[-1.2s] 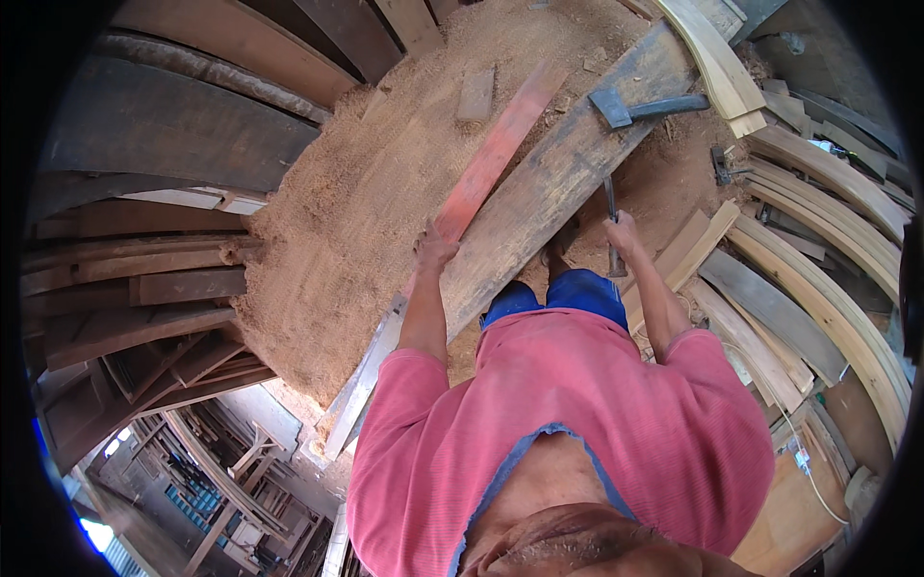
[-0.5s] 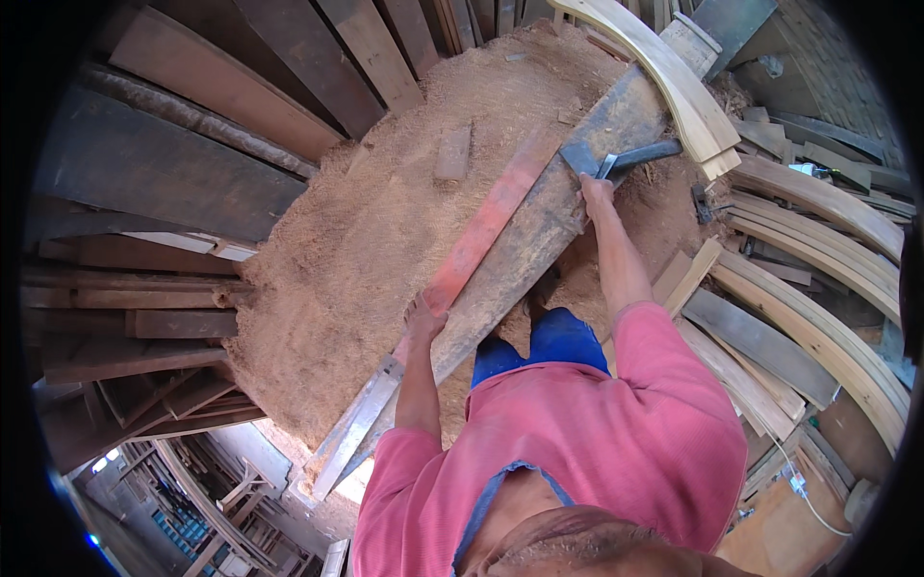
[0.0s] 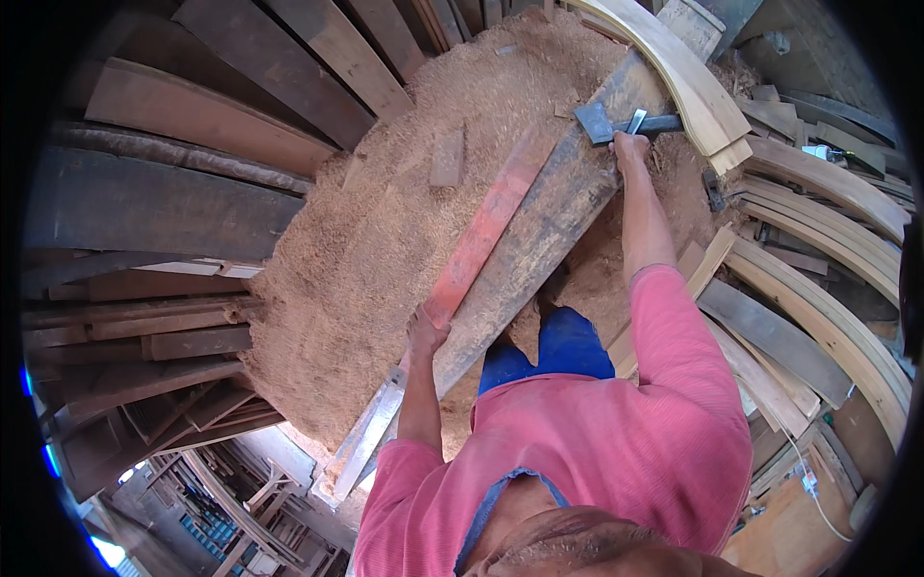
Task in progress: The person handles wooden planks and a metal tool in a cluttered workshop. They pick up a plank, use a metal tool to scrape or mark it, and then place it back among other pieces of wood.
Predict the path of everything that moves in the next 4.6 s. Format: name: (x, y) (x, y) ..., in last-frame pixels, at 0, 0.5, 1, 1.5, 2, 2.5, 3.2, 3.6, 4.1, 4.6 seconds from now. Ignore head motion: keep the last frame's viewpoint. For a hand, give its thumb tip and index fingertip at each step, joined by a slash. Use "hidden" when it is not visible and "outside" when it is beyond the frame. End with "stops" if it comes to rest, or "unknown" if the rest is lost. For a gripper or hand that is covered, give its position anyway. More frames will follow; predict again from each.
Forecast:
metal chisel: (627, 141) (661, 159) (515, 250) (537, 240) (594, 209) (583, 223) (593, 215) (592, 223) (505, 370) (486, 510)
reddish wooden plank: (481, 237) (521, 266) (505, 273) stops
stack of curved pale boards: (679, 65) (679, 65) (679, 65) (670, 38) (683, 20) (672, 32) (663, 34) (654, 49) stops
left hand: (447, 324)/(420, 301) (476, 349)/(449, 322) (525, 238)/(527, 239) (543, 217)/(541, 226) (604, 195)/(601, 198) (594, 210)/(591, 215) (593, 198)/(599, 197) (588, 209)/(601, 205) (493, 378)/(489, 350) (447, 543)/(438, 523)
right hand: (617, 134)/(618, 140) (650, 149)/(652, 156) (560, 242)/(565, 216) (693, 144)/(696, 111) (755, 112)/(745, 85) (730, 139)/(730, 110) (725, 124)/(724, 113) (701, 122)/(703, 105) (560, 382)/(552, 371) (527, 491)/(520, 482)

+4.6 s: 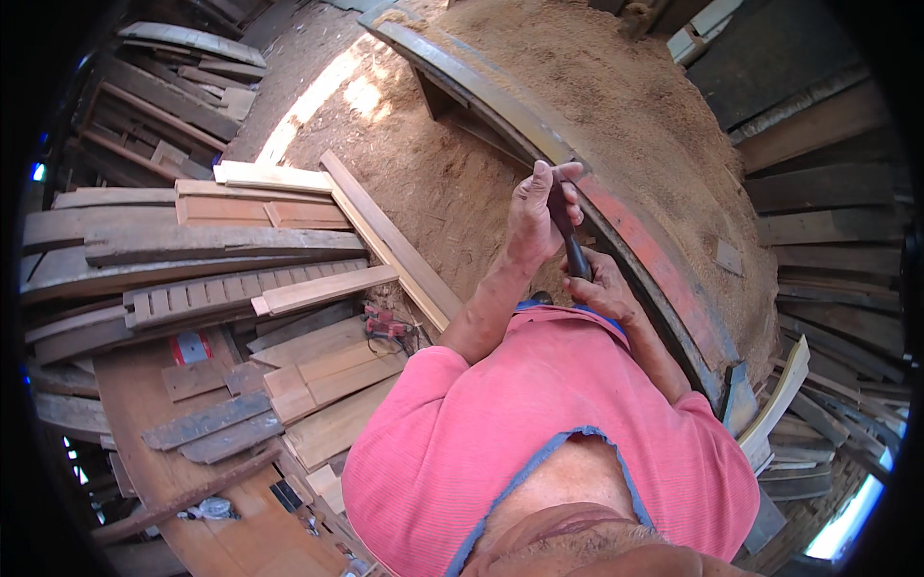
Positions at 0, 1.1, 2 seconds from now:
metal chisel: (566, 231) (462, 167) (338, 89)
left hand: (533, 165)/(572, 167) (404, 168)/(442, 163) (304, 94)/(323, 84)
right hand: (569, 283)/(568, 273) (497, 175)/(498, 168) (360, 93)/(363, 91)

